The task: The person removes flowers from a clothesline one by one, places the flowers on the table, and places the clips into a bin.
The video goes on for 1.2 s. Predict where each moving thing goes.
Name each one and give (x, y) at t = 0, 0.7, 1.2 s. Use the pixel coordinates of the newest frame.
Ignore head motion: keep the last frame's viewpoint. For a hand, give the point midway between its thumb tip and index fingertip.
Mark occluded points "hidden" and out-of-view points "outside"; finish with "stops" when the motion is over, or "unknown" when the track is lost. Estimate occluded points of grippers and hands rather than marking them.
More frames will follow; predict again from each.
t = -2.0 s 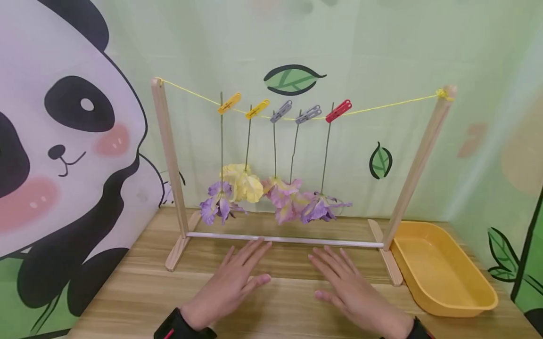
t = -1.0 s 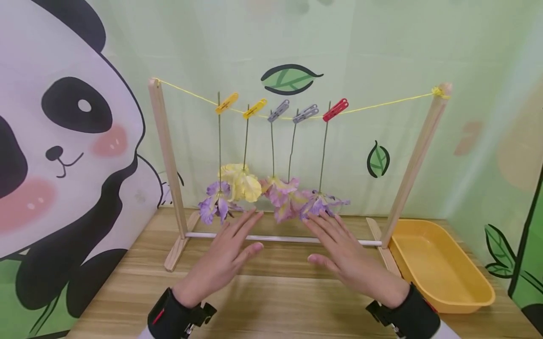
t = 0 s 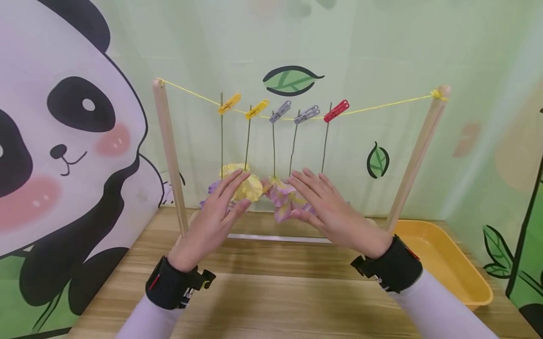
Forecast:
left hand: (249, 185) (235, 159) (227, 140)
right hand: (286, 196) (273, 157) (267, 122)

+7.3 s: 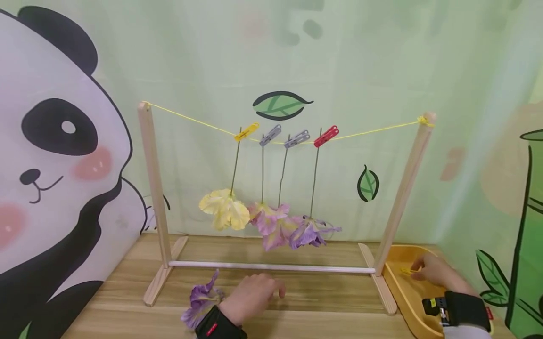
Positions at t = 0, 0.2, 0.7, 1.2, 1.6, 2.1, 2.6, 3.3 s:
purple artificial flower: (202, 302) (201, 303) (199, 314) stops
yellow clothespin: (408, 272) (411, 284) (411, 284) (411, 284) (411, 284) (411, 284) (411, 284) hidden
left hand: (274, 287) (273, 290) (276, 286) (281, 268) (272, 247) (255, 219) (243, 196) (234, 169)
right hand: (398, 264) (399, 267) (396, 258) (392, 250) (391, 244) (376, 220) (347, 181) (290, 141)

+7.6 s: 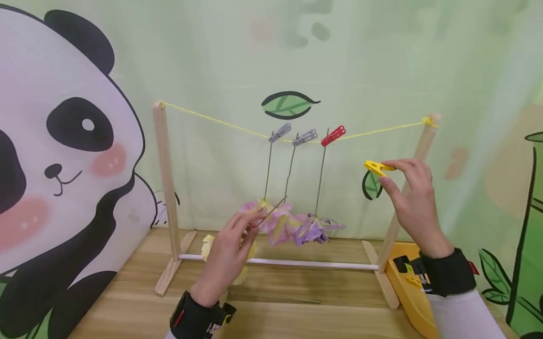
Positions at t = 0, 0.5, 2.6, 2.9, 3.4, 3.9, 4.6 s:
yellow artificial flower: (212, 250) (214, 250) (233, 290) (242, 302) stops
yellow clothespin: (378, 169) (411, 189) (422, 279) (422, 279) (422, 279) hidden hidden
left hand: (260, 218) (270, 235) (274, 289) (281, 277) (285, 253) (266, 217) (264, 165)
right hand: (370, 171) (399, 191) (406, 261) (397, 246) (364, 239) (333, 208) (289, 132)

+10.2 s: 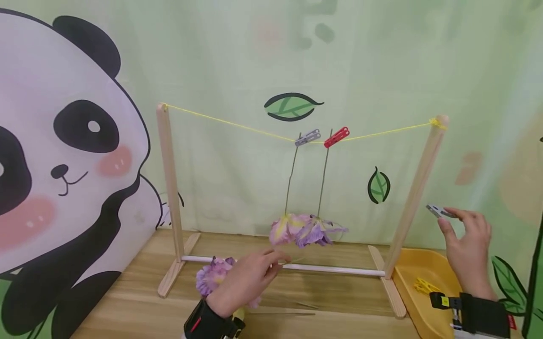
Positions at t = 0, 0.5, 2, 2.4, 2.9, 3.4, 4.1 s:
gray clothespin: (440, 213) (428, 230) (430, 310) stops
left hand: (282, 258) (279, 277) (273, 286) (283, 276) (287, 255) (277, 226) (279, 189)
right hand: (427, 212) (414, 226) (403, 270) (399, 253) (371, 242) (348, 218) (333, 174)

